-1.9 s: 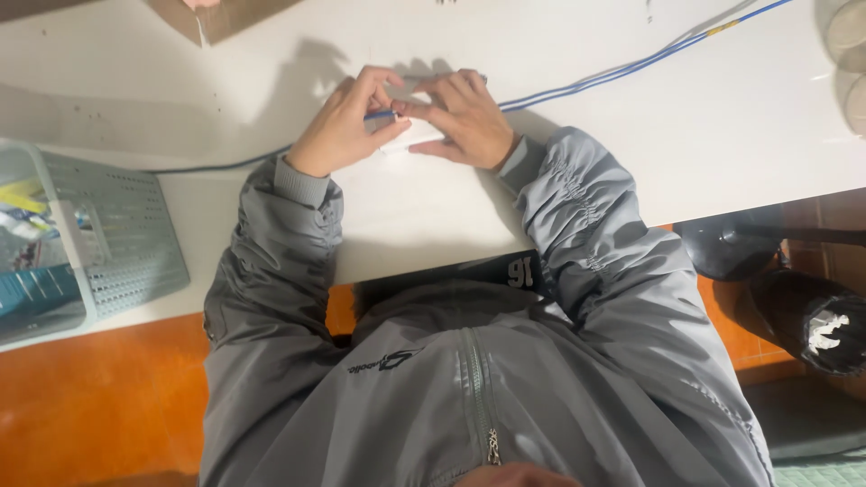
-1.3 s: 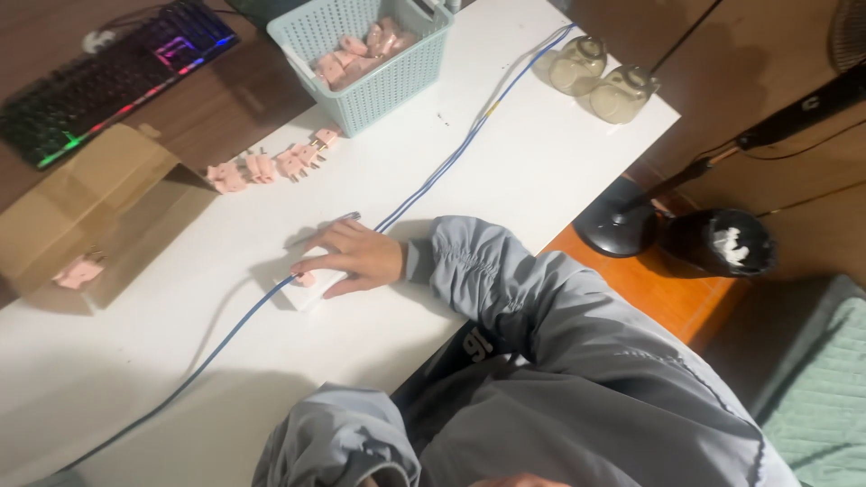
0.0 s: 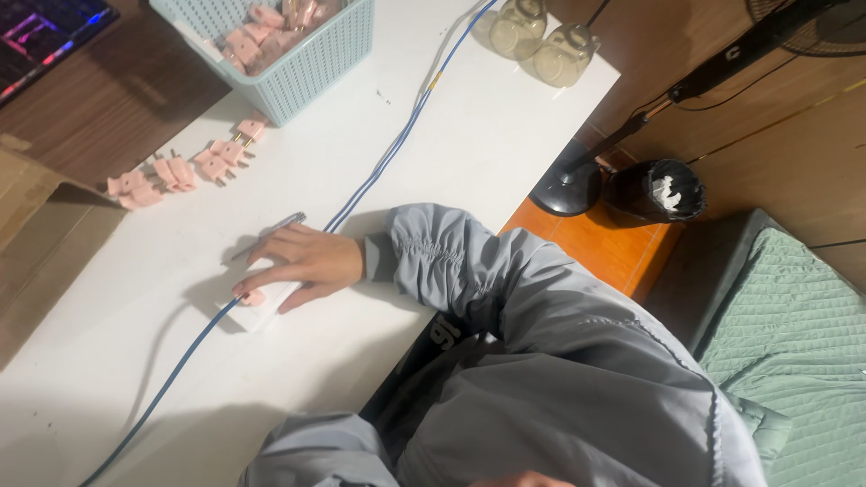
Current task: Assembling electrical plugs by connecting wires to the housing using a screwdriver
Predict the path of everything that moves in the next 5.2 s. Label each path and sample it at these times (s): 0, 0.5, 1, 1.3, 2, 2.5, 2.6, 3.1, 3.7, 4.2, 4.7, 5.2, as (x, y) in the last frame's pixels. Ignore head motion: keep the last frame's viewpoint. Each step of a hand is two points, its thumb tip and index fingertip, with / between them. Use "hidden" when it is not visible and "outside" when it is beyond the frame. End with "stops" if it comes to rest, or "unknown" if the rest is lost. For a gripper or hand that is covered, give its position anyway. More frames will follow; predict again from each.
right hand: (277, 317)/(240, 288) (273, 317)/(235, 290) (288, 317)/(241, 277) (290, 319)/(243, 271) (284, 315)/(236, 278) (283, 318)/(240, 284) (287, 312)/(258, 281) (289, 308)/(252, 277) (291, 300)/(248, 268) stops

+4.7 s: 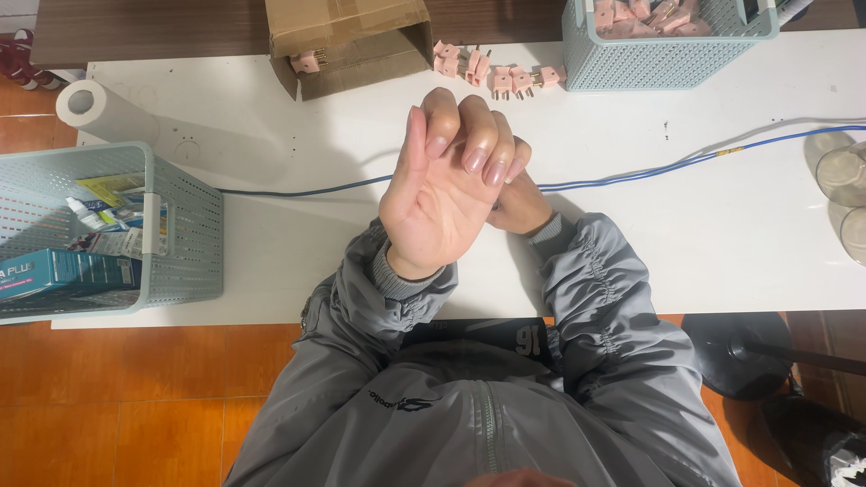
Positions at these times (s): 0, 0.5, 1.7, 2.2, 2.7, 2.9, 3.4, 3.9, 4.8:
left hand: (420, 118)/(441, 159) (461, 146)/(445, 145) (461, 167)/(431, 154) (476, 201)/(419, 198) (467, 196)/(417, 185) (461, 205)/(414, 176) (452, 202)/(402, 158) (449, 179)/(415, 167) (441, 136)/(429, 144)
right hand: (467, 203)/(465, 158) (467, 201)/(466, 158) (466, 201)/(464, 161) (465, 201)/(465, 166) (464, 199)/(471, 176) (460, 205)/(463, 167) (462, 206)/(465, 168) (464, 203)/(467, 182) (464, 203)/(466, 162)

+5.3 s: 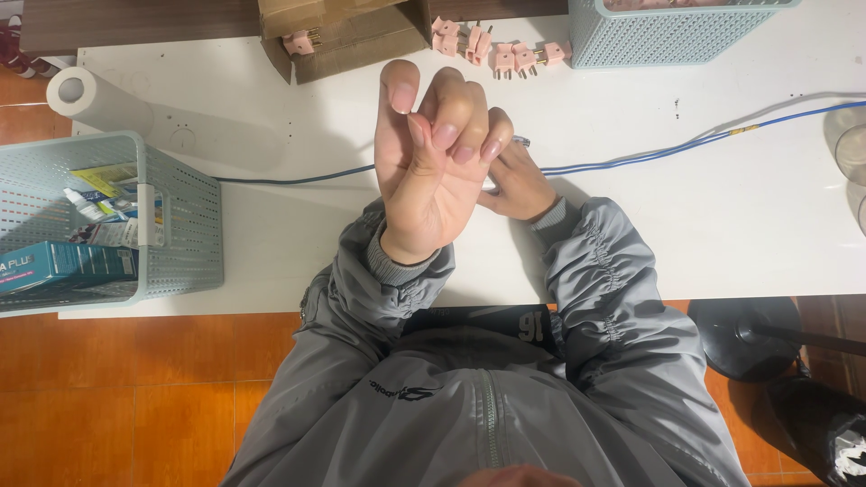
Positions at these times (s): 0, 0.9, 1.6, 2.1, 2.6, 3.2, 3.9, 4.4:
left hand: (429, 120)/(415, 120) (471, 159)/(423, 115) (477, 126)/(460, 130) (479, 123)/(469, 126) (478, 118)/(470, 126) (481, 121)/(471, 131) (486, 133)/(464, 135) (497, 131)/(482, 133)
right hand: (466, 187)/(469, 144) (466, 183)/(475, 165) (493, 154)/(494, 114) (498, 154)/(500, 118) (500, 146)/(500, 116) (495, 153)/(499, 121) (501, 158)/(500, 130) (505, 155)/(495, 139)

